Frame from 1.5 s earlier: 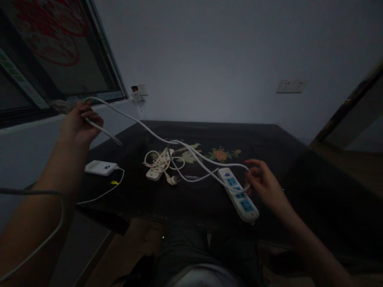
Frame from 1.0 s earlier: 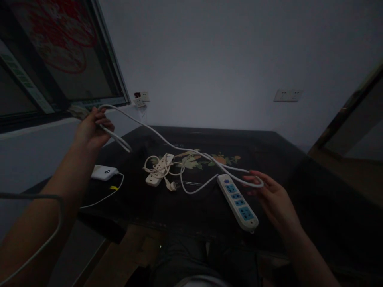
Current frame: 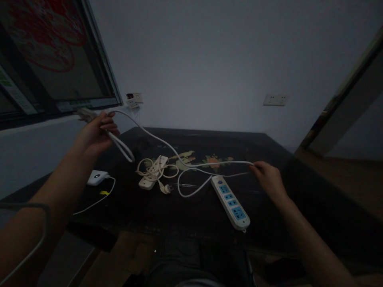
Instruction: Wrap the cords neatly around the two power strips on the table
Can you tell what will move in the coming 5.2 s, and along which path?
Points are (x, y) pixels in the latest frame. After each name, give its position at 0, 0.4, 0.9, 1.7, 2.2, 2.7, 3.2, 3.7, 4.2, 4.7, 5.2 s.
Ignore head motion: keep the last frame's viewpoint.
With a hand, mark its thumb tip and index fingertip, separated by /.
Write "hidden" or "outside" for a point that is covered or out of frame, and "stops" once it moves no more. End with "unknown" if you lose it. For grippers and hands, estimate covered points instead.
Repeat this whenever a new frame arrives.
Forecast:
white power strip with blue sockets and cord: (230, 202) (231, 202) (231, 202) (233, 204) (231, 203) (230, 203) (232, 205) (230, 202) (226, 199) (207, 194) (221, 173)
left hand: (104, 114)/(112, 114) (146, 124)/(151, 124) (192, 137)/(195, 135) (242, 160)/(238, 153) (234, 163)/(237, 165) (234, 162)/(241, 163) (251, 175)/(252, 176) (222, 196)/(219, 188) (230, 200)/(223, 182) (210, 195)/(210, 187) (225, 173)/(224, 170)
right hand: (249, 165)/(249, 170) (266, 163)/(266, 165) (259, 170)/(264, 170) (234, 172)/(232, 165) (271, 197)/(268, 195) (281, 215)/(275, 217) (252, 188)/(247, 180) (245, 184)/(240, 192) (238, 192)/(235, 200) (267, 186)/(257, 192) (286, 161)/(278, 164)

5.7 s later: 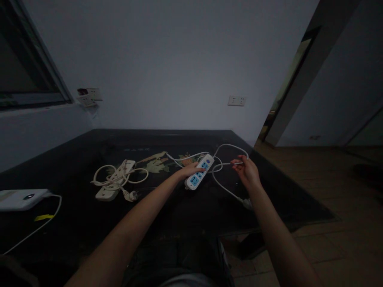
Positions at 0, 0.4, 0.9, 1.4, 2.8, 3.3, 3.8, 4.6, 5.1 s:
white power strip with blue sockets and cord: (200, 171) (167, 147) (111, 94) (118, 93) (92, 74) (99, 86) (116, 81) (189, 162) (199, 209)
left hand: (205, 170)/(204, 167) (170, 145)/(167, 143) (123, 98)/(114, 94) (131, 100)/(119, 92) (113, 83)/(97, 75) (115, 93)/(100, 86) (128, 91)/(113, 82) (193, 164)/(190, 156) (199, 220)/(204, 190)
right hand: (242, 154)/(239, 158) (248, 159)/(246, 161) (226, 168)/(228, 171) (241, 206)/(236, 200) (223, 165)/(224, 167) (235, 147)/(232, 148) (236, 182)/(234, 183) (201, 185)/(200, 177) (184, 185)/(180, 186)

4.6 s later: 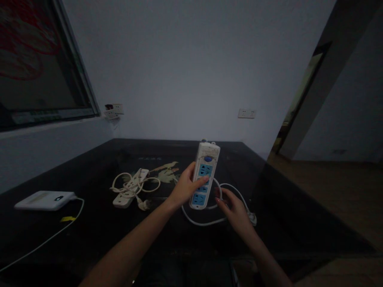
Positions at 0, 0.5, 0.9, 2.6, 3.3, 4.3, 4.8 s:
white power strip with blue sockets and cord: (204, 175) (217, 224) (214, 223) (208, 216) (172, 195) (172, 188) (179, 189)
left hand: (210, 176)/(206, 168) (221, 235)/(222, 204) (220, 231)/(218, 204) (207, 225)/(210, 204) (169, 188)/(174, 185) (172, 190)/(167, 181) (175, 193)/(177, 185)
right hand: (216, 198)/(214, 190) (200, 197)/(196, 198) (192, 191)/(187, 183) (187, 190)/(182, 190) (190, 185)/(184, 185) (186, 219)/(178, 208) (187, 221)/(179, 210)

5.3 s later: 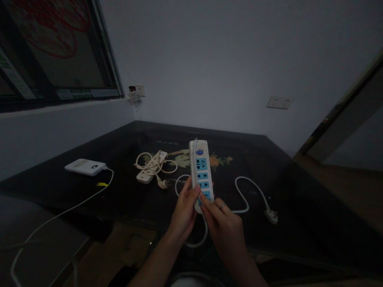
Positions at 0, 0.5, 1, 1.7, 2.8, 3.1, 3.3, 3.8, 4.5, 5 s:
white power strip with blue sockets and cord: (201, 173) (196, 174) (205, 175) (200, 174) (218, 177) (246, 208) (235, 225) (208, 191) (202, 190) (183, 165)
left hand: (201, 184)/(200, 175) (194, 182)/(192, 178) (198, 186)/(197, 177) (198, 186)/(197, 180) (202, 199)/(203, 184) (207, 214)/(209, 193) (209, 225)/(217, 205) (198, 200)/(200, 178) (186, 200)/(189, 180) (174, 177)/(169, 164)
right hand: (206, 207)/(199, 193) (213, 215)/(208, 210) (227, 203)/(229, 208) (222, 218)/(220, 220) (229, 203)/(230, 198) (216, 188)/(228, 189) (217, 196)/(226, 190) (196, 174)/(203, 177) (213, 166)/(224, 170) (202, 183)/(193, 180)

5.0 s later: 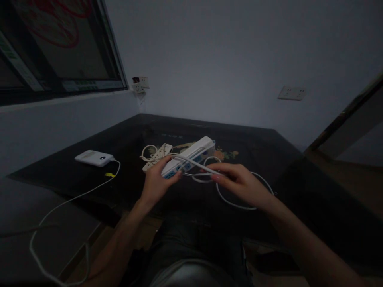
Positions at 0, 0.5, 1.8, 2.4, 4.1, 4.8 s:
white power strip with blue sockets and cord: (189, 158) (198, 155) (201, 162) (192, 155) (230, 26) (220, 103)
left hand: (180, 170)/(174, 157) (188, 167)/(187, 160) (190, 173)/(194, 170) (180, 168)/(184, 163) (205, 67)/(212, 78) (188, 109)/(200, 111)
right hand: (210, 177)/(200, 174) (205, 196)/(196, 198) (207, 197)/(202, 194) (220, 178)/(215, 174) (216, 147)/(207, 143) (248, 158)/(250, 167)

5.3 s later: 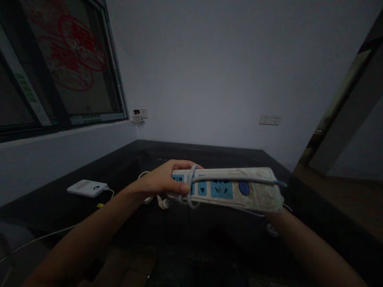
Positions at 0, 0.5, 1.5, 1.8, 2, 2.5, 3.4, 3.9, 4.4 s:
white power strip with blue sockets and cord: (223, 189) (207, 191) (198, 185) (196, 174) (199, 174) (193, 184) (189, 177) (195, 183) (210, 221)
left hand: (191, 192)/(202, 174) (195, 200)/(198, 176) (194, 196)/(191, 180) (189, 187)/(185, 173) (191, 187)/(188, 173) (184, 194)/(182, 182) (182, 191)/(178, 179) (179, 198)/(188, 191) (184, 227)/(194, 214)
right hand: (215, 175)/(220, 184) (208, 159)/(215, 165) (201, 179)/(207, 183) (205, 191)/(207, 194) (195, 206)/(197, 207) (211, 189)/(215, 191) (196, 216)/(196, 225) (196, 217)/(199, 224) (202, 212)/(204, 216)

